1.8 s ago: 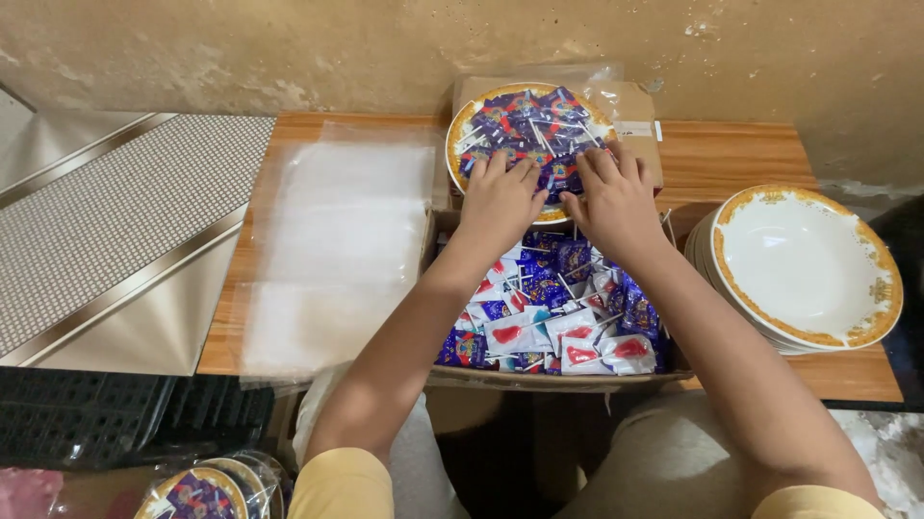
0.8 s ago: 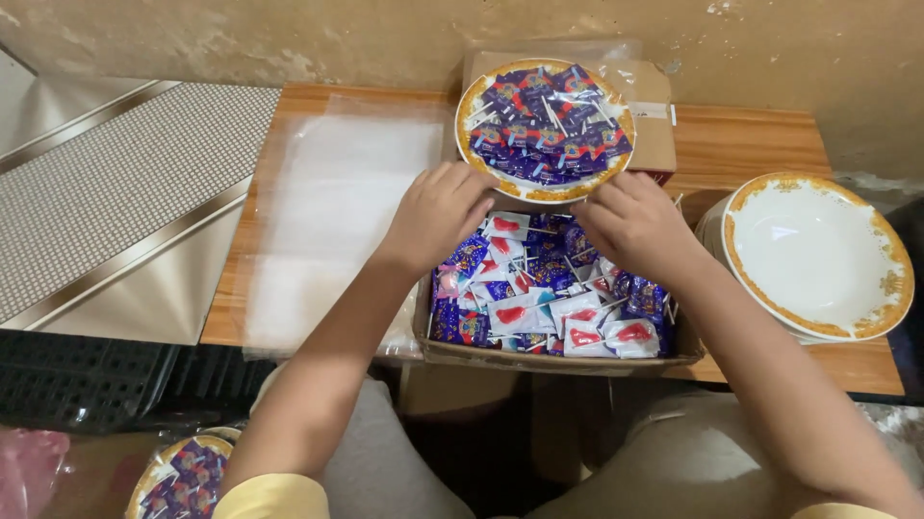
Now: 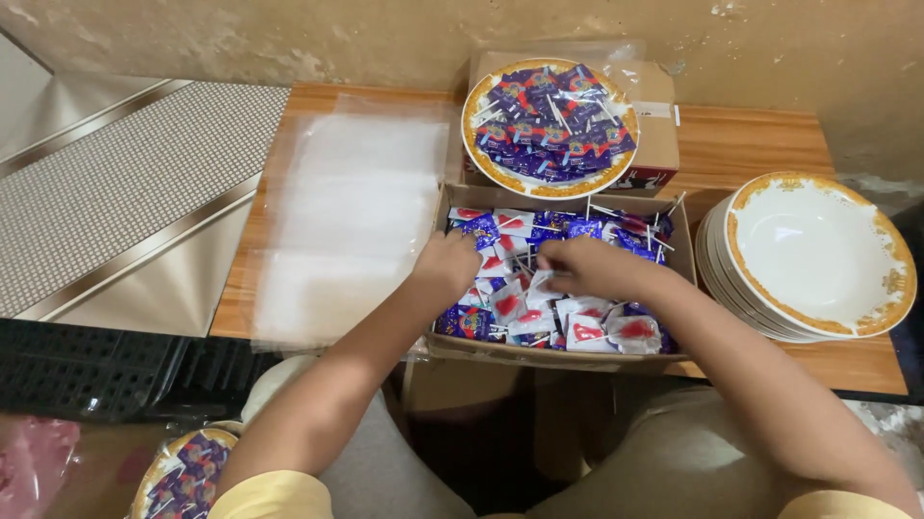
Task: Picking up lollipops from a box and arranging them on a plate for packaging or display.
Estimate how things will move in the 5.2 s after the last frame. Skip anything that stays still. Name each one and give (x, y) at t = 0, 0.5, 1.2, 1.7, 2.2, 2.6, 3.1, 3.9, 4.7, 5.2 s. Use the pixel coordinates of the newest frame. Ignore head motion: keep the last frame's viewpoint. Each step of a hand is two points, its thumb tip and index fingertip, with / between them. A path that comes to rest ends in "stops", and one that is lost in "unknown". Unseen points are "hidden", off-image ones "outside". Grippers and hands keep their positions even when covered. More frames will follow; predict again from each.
blue lollipop in purple wrapper: (544, 281) (553, 230) (532, 148) (514, 128) (518, 128) (518, 128) (518, 128) hidden hidden hidden
blue lollipop in purple wrapper: hidden hidden (485, 237) (482, 229) (483, 215) (527, 180) (567, 145) (532, 125) stops
left hand: (470, 280)/(470, 264) (474, 272)/(482, 261) (470, 241)/(477, 233) (467, 233)/(474, 226) (462, 207)/(472, 197) (473, 190)/(484, 171) (484, 188)/(497, 177) (473, 189)/(483, 178) (479, 267)/(473, 268) (483, 264)/(484, 252)
right hand: (547, 290)/(548, 273) (573, 232)/(560, 214) (548, 157)/(545, 161) (526, 130)/(533, 138) (514, 201)/(515, 192) (576, 179)/(574, 181) (609, 160)/(610, 160) (565, 153)/(570, 150) (533, 275)/(538, 274) (530, 262)/(532, 260)

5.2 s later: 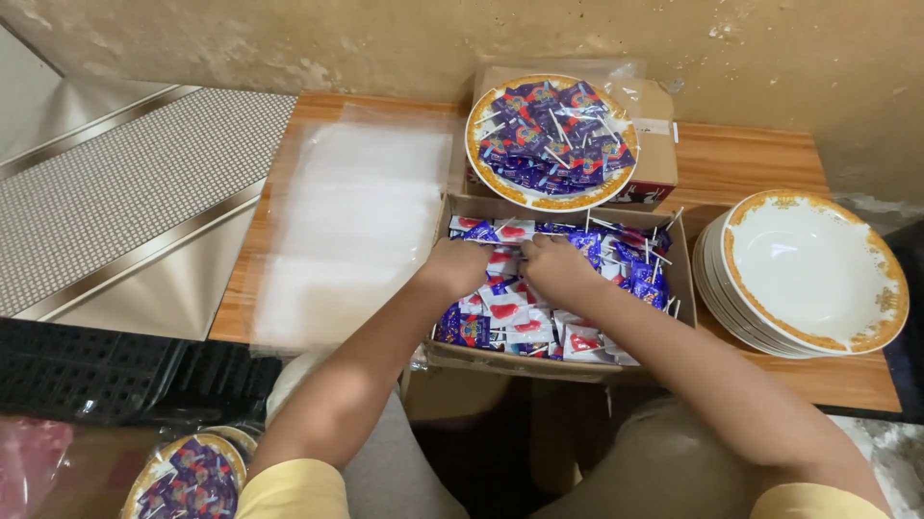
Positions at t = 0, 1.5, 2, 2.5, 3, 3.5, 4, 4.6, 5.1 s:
blue lollipop in purple wrapper: hidden (523, 238) (491, 233) hidden hidden hidden (531, 252) (562, 136) (539, 189)
blue lollipop in purple wrapper: hidden hidden hidden (497, 273) (590, 179) (610, 145) (599, 134) (595, 140) (595, 140)
left hand: (482, 274)/(484, 262) (507, 256)/(505, 246) (464, 236)/(465, 241) (446, 258)/(445, 261) (464, 245)/(460, 249) (451, 262)/(449, 266) (481, 245)/(484, 244) (542, 177)/(549, 168) (567, 203)/(552, 185)
right hand: (529, 272)/(531, 271) (542, 240)/(546, 239) (494, 330)/(495, 325) (550, 278)/(546, 275) (627, 202)/(627, 199) (635, 170)/(645, 170) (607, 161)/(627, 146) (585, 173)/(586, 169) (585, 198)/(588, 189)

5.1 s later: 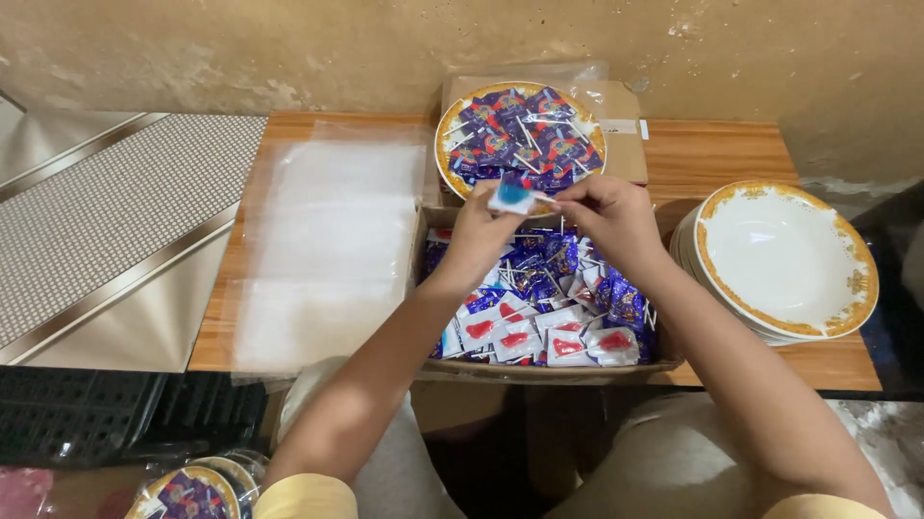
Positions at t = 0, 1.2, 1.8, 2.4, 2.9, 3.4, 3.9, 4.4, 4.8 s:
blue lollipop in purple wrapper: (513, 196) (558, 168) (546, 176) (559, 151) (533, 138) (525, 139) stops
left hand: (538, 210)/(523, 192) (435, 189)/(444, 166) (447, 192)/(454, 179) (500, 174)/(489, 140) (495, 184)/(485, 146) (482, 189)/(485, 171) (481, 357)/(500, 312) (465, 262)/(471, 254) (475, 292)/(471, 291)
right hand: (556, 203)/(558, 194) (609, 182)/(614, 177) (593, 197)/(598, 190) (595, 186)/(605, 181) (560, 171)/(570, 167) (557, 187)/(560, 182) (533, 358)/(515, 313) (546, 291)/(543, 250) (509, 347)/(506, 309)

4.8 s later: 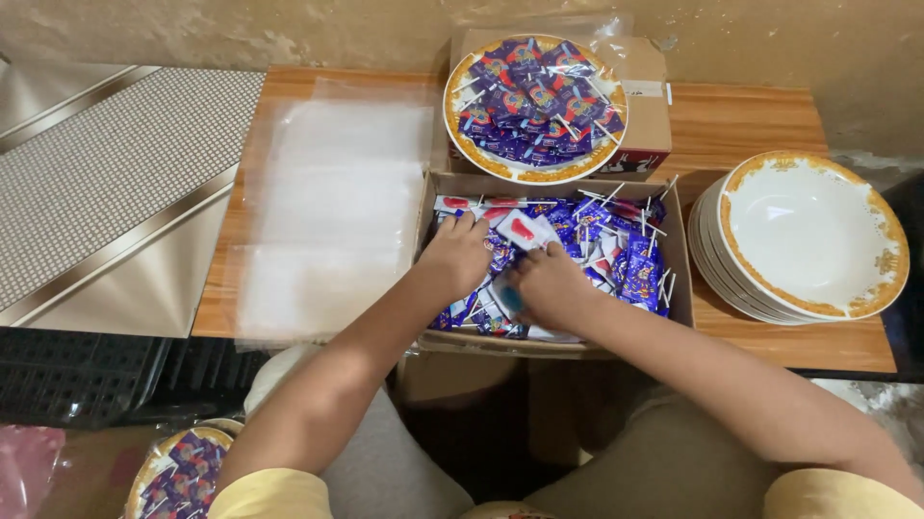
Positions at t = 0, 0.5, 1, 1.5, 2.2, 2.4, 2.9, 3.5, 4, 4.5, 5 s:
blue lollipop in purple wrapper: hidden hidden (527, 238) (513, 196) (576, 153) (588, 131) (583, 113) (576, 97) (576, 97) hidden hidden
blue lollipop in purple wrapper: hidden hidden (511, 241) (508, 213) (505, 223) (504, 222) (498, 224) (479, 188) (527, 149) (518, 124) (483, 102)
left hand: (484, 262)/(479, 261) (482, 275)/(485, 258) (511, 261)/(509, 229) (510, 217)/(508, 206) (505, 238)/(505, 219) (503, 236)/(504, 220) (501, 233)/(501, 218) (479, 182)/(477, 171) (453, 176)/(459, 162) (447, 181)/(456, 165) (441, 183)/(452, 166)
right hand: (517, 318)/(516, 280) (520, 285)/(524, 277) (514, 263)/(514, 276) (556, 239)/(554, 220) (624, 174)/(621, 173) (630, 159)/(634, 161) (606, 134)/(616, 133) (518, 208)/(517, 201) (565, 167)/(568, 169) (551, 149)/(557, 147) (503, 126)/(517, 122)

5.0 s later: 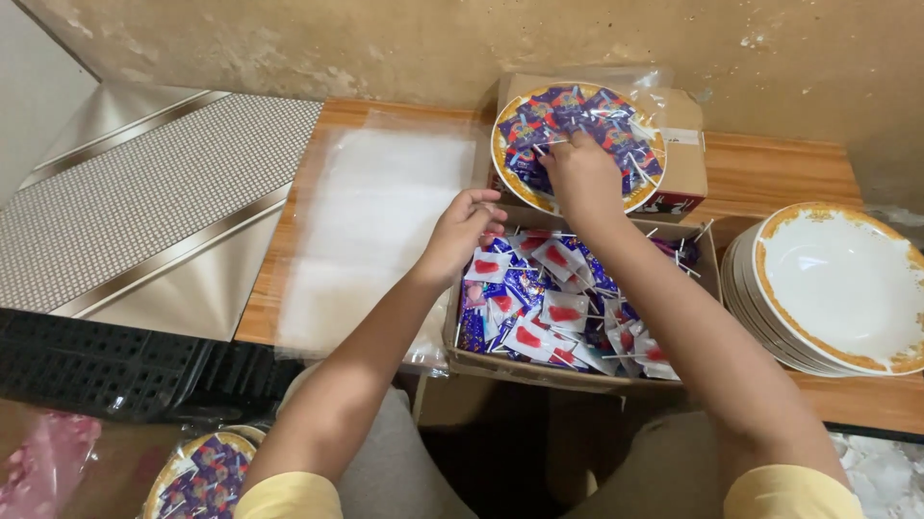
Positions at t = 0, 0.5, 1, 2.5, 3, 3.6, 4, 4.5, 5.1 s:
blue lollipop in purple wrapper: hidden hidden hidden (648, 209) (600, 210) (585, 195) stops
blue lollipop in purple wrapper: hidden hidden hidden hidden hidden (530, 249) (537, 193) (558, 190) (559, 189)
left hand: (486, 212)/(497, 197) (525, 308)/(526, 314) (503, 279)/(507, 275) (518, 295)/(521, 294) (511, 294)/(517, 296) (510, 238)/(533, 209) (526, 201)/(541, 187) (548, 211)/(562, 193) (551, 250)/(560, 243)
right hand: (546, 163)/(559, 160) (546, 319)/(545, 316) (538, 296)/(538, 284) (672, 213)/(652, 198) (613, 223)/(609, 214) (583, 211)/(594, 199) (589, 214)/(601, 201) (592, 224)/(600, 205) (592, 273)/(596, 270)

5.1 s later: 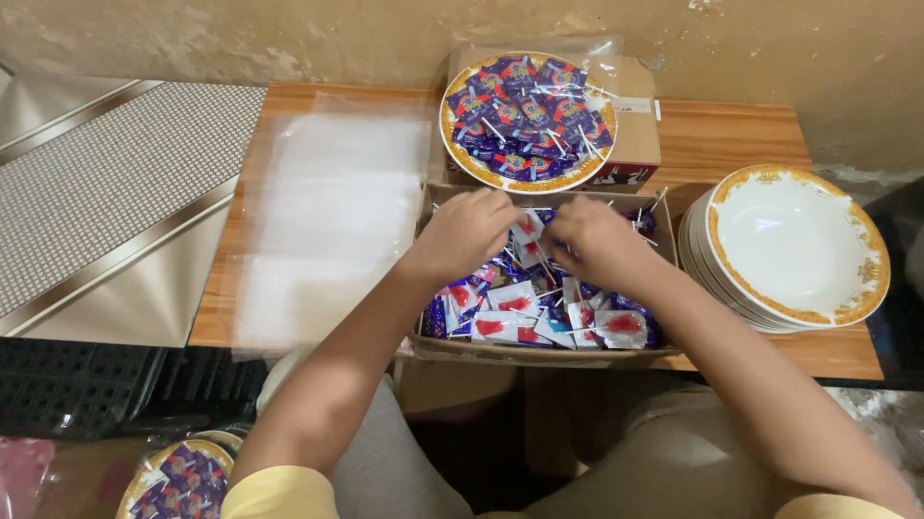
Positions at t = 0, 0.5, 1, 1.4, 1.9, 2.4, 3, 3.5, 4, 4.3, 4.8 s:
blue lollipop in purple wrapper: hidden hidden hidden (579, 184) (608, 152) (574, 181) (567, 170) (564, 166) stops
blue lollipop in purple wrapper: hidden hidden hidden (508, 274) (454, 149) (455, 151) (490, 171) (506, 169) (514, 170) stops
left hand: (506, 228)/(515, 221) (461, 254)/(458, 251) (469, 320)/(467, 313) (502, 270)/(509, 256) (435, 155)/(435, 130) (453, 155)/(458, 147) (476, 180)/(485, 178) (491, 174)/(506, 170) (501, 187)/(510, 163) (521, 201)/(517, 164) (499, 211)/(500, 176)
right hand: (551, 249)/(555, 246) (550, 318)/(551, 313) (539, 295)/(534, 285) (606, 211)/(572, 187) (614, 154)/(616, 145) (585, 190)/(581, 187) (580, 184)/(575, 169) (570, 190)/(571, 168) (567, 193)/(571, 166) (559, 197)/(566, 169) (559, 203)/(566, 178)

